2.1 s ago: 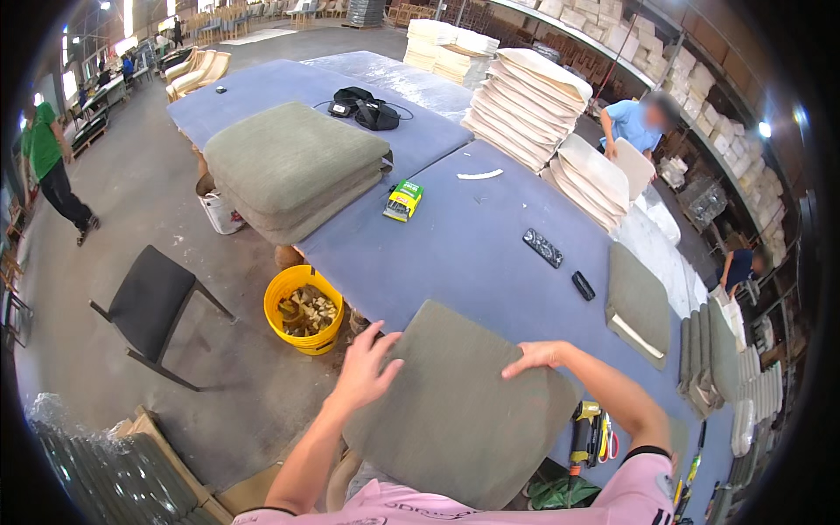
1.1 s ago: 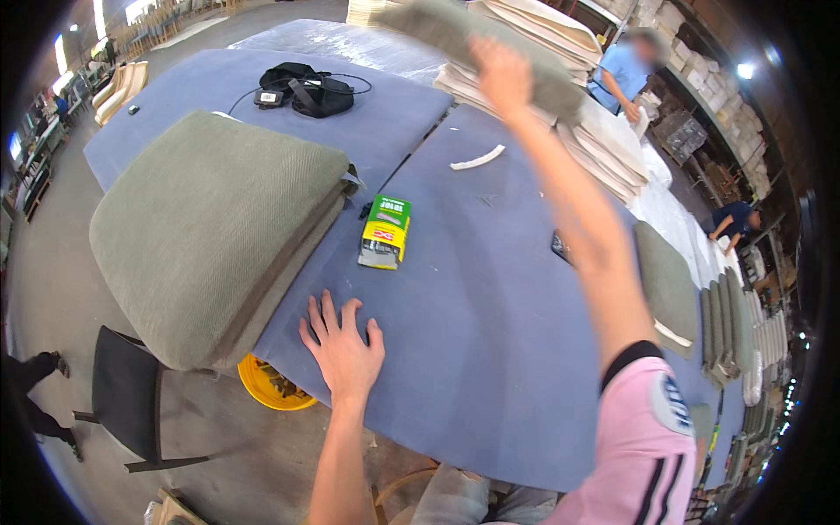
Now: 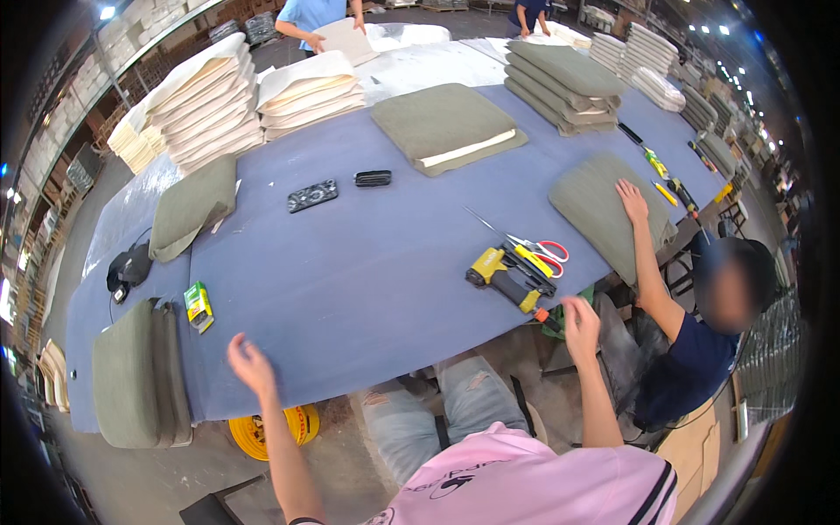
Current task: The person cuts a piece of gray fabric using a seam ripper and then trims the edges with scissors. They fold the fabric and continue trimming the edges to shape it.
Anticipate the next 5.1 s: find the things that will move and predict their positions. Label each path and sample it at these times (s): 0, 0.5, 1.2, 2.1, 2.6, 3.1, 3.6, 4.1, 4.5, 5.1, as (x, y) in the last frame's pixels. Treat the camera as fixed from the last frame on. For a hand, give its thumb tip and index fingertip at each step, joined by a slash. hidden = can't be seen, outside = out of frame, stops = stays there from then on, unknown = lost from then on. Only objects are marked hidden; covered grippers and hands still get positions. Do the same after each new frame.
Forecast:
gray-green fabric seat cushion: (446, 126) (446, 126) (471, 126) (355, 133) (360, 318) (368, 327) (385, 311) (389, 313) (384, 323) (384, 323)
long thin tool with yellow handle: (516, 245) (516, 245) (516, 245) (516, 245) (516, 245) (520, 243) (541, 340) (462, 295) (247, 334) (241, 258)
left hand: (248, 344)/(241, 335) (406, 174)/(400, 179) (427, 117)/(431, 127) (283, 171)/(275, 165) (329, 421)/(352, 380) (391, 393)/(368, 366) (360, 244)/(341, 223) (357, 240)/(342, 227) (361, 220)/(353, 224) (359, 216)/(355, 219)
right hand: (569, 307)/(566, 303) (537, 253)/(544, 247) (540, 260)/(547, 256) (544, 249)/(549, 246) (549, 251)/(550, 243) (538, 256)/(551, 248) (547, 370)/(551, 354) (510, 331)/(510, 300) (282, 325)/(255, 318) (258, 259)/(246, 248)

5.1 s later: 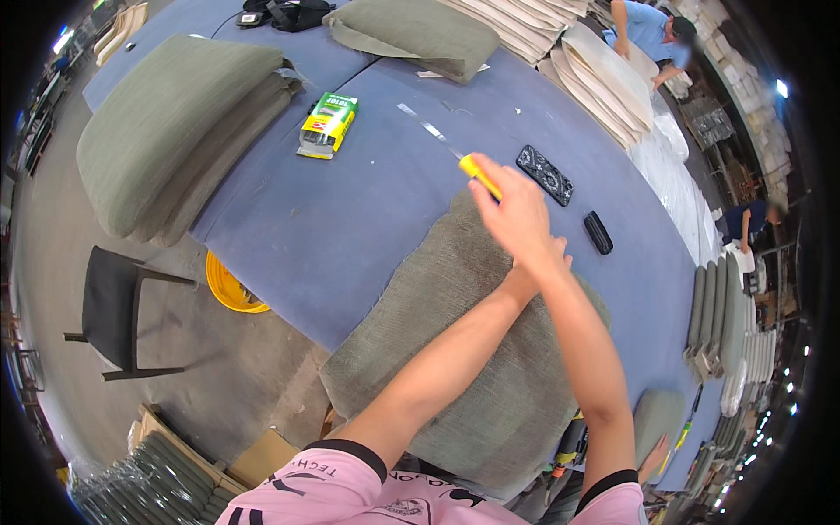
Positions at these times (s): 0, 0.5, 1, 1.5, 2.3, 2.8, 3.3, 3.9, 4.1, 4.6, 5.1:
long thin tool with yellow handle: (453, 152) (495, 127) (511, 129) (497, 132) (578, 163) (581, 193) (591, 176) (661, 183) (646, 194) (630, 219) (601, 213)
left hand: (569, 257)/(559, 250) (566, 266)/(557, 255) (569, 275)/(558, 259) (563, 268)/(554, 256) (569, 266)/(561, 258) (568, 263)/(559, 257) (567, 263)/(557, 256) (562, 275)/(557, 266) (559, 265)/(553, 257) stops
right hand: (476, 185)/(475, 156) (512, 153)/(513, 135) (522, 149)/(523, 133) (515, 160)/(518, 140) (585, 180)/(588, 168) (594, 219)/(597, 205) (599, 198)/(603, 187) (656, 196)/(661, 195) (641, 201)/(645, 200) (637, 240)/(642, 229) (615, 236)/(618, 221)

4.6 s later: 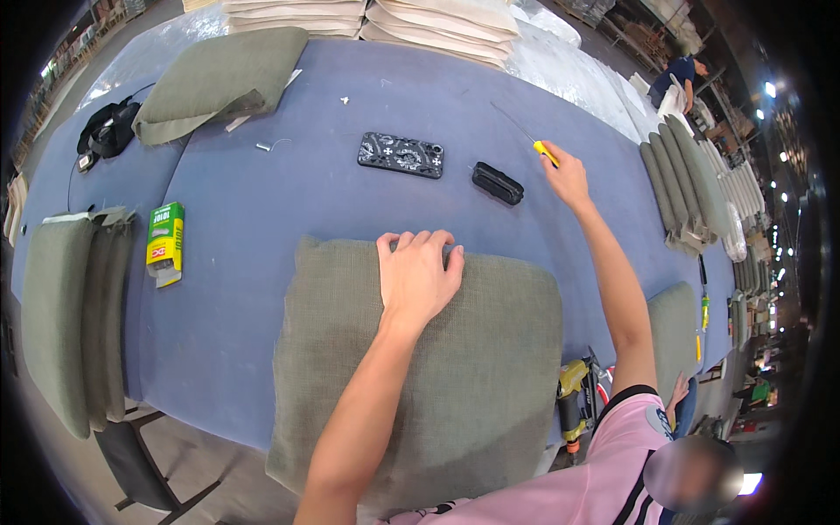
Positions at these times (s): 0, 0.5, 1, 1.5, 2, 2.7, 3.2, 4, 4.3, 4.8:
gray-green fabric seat cushion: (417, 373) (417, 373) (417, 373) (417, 373) (417, 373) (418, 381) (431, 360) (407, 434) stops
long thin tool with yellow handle: (528, 135) (487, 149) (551, 78) (549, 172) (607, 269) (607, 269) (609, 253) (469, 482) (473, 477) (482, 469)
left hand: (454, 249)/(447, 246) (455, 250)/(447, 246) (450, 251)/(442, 248) (448, 245)/(442, 243) (450, 236)/(446, 235) (298, 470)/(275, 442) (319, 409)/(284, 401) (326, 461)/(279, 440) (359, 492)/(292, 468) (367, 485)/(287, 453)
right hand: (544, 156)/(544, 140) (510, 171)/(506, 152) (553, 97)/(557, 94) (571, 204)/(574, 188) (611, 383)/(621, 365) (508, 471)/(496, 469) (604, 292)/(625, 275) (512, 519)/(506, 504) (526, 508)/(509, 504) (549, 498)/(513, 508)

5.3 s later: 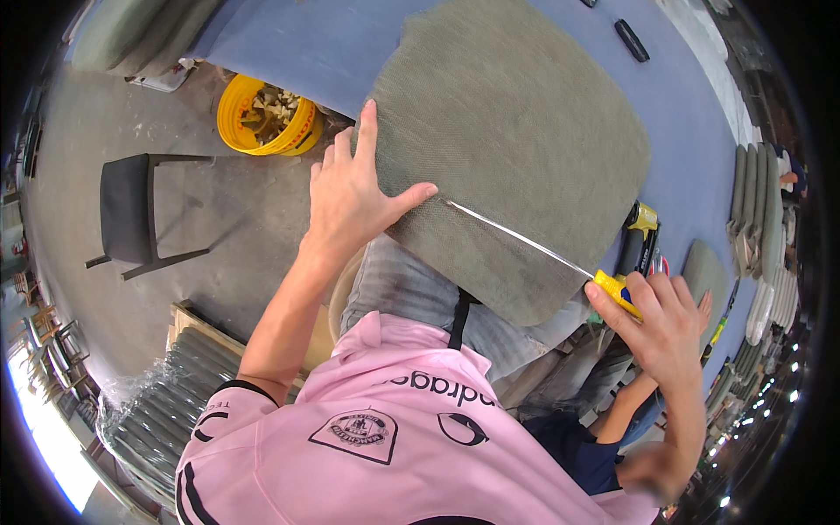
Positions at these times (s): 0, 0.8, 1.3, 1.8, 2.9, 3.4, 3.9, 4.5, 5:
long thin tool with yellow handle: (549, 256) (503, 265) (490, 277) (480, 275) (496, 271) (567, 224) (595, 196) (571, 204) (563, 198)
left hand: (428, 193)/(367, 106) (423, 198)/(374, 108) (439, 199)/(409, 109) (429, 201)/(412, 116) (436, 192)/(420, 114) (254, 124)/(249, 94) (500, 101)/(473, 37) (504, 109)/(474, 42) (502, 110)/(477, 42)
right hand: (625, 314)/(592, 287) (549, 324)/(559, 298) (534, 306)/(508, 336) (508, 337)/(509, 321) (532, 313)/(514, 319) (588, 296)/(606, 268) (637, 256)/(645, 222) (617, 253)/(610, 244) (597, 252)/(603, 240)

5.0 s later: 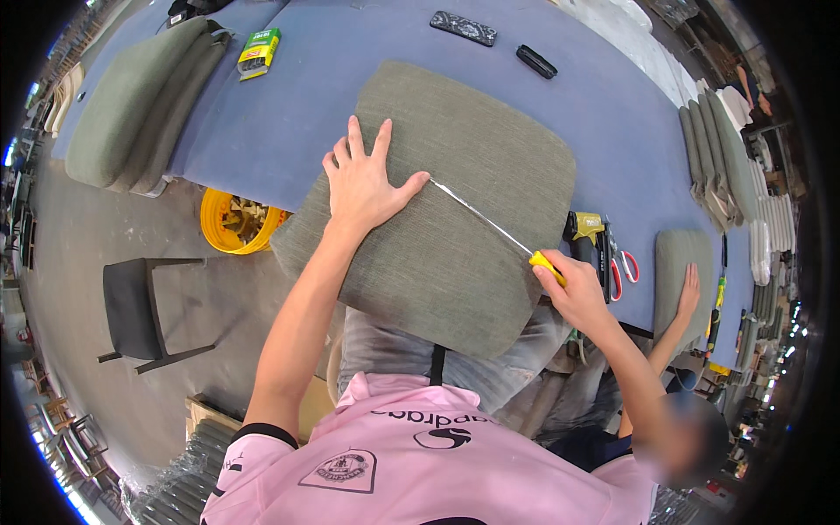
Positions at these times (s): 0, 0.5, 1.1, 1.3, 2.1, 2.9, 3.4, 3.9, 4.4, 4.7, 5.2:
gray-green fabric seat cushion: (436, 210) (436, 210) (436, 210) (436, 210) (436, 210) (436, 210) (436, 210) (436, 210) (436, 210) (430, 206) (499, 125)
long thin tool with yellow handle: (503, 234) (506, 223) (501, 244) (551, 192) (516, 174) (521, 160) (522, 160) (521, 158) (638, 226) stops
left hand: (421, 176)/(386, 124) (429, 177)/(410, 136) (373, 170)/(371, 157) (227, 198)/(214, 185) (443, 132)/(439, 106) (441, 132)/(442, 113) (445, 140)/(453, 113) (450, 134)/(453, 122) (241, 201)/(217, 179) (315, 200)/(290, 188) (429, 263)/(415, 231)
right hand: (538, 271)/(543, 259) (541, 262)/(558, 259) (549, 292)/(557, 268) (572, 252)/(576, 218) (552, 205)/(542, 196) (558, 191)/(552, 176) (552, 194)/(568, 189) (543, 192)/(564, 185) (630, 253)/(639, 254) (524, 304)/(522, 302) (517, 388)/(663, 289)

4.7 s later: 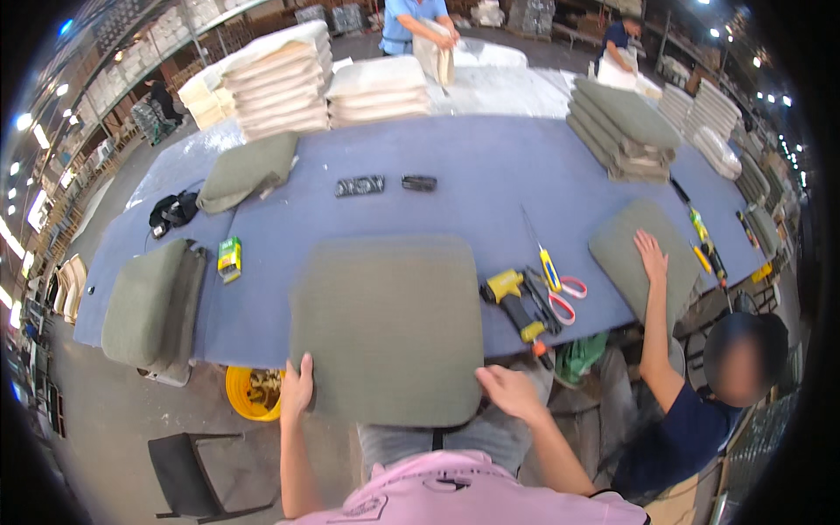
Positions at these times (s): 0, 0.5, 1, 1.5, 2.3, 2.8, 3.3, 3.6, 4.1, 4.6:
gray-green fabric seat cushion: (388, 331) (381, 260) (398, 292) (474, 271) (406, 313) (409, 329) (406, 331) (405, 328) (386, 252) (372, 214)
left hand: (307, 352)/(290, 349) (393, 368)/(383, 352) (363, 354)/(313, 264) (406, 270)/(392, 194) (316, 331)/(288, 310) (327, 413)/(335, 419) (337, 417)/(349, 430) (337, 416)/(343, 431) (163, 332)/(208, 329) (379, 149)/(373, 151)
right hand: (489, 369)/(493, 368) (397, 400)/(419, 306) (492, 343)/(502, 304) (553, 298)/(566, 277) (490, 275)/(509, 258) (516, 352)/(521, 352) (497, 376)/(479, 373) (435, 392)/(428, 395) (418, 231)/(404, 262) (369, 178)/(364, 205)

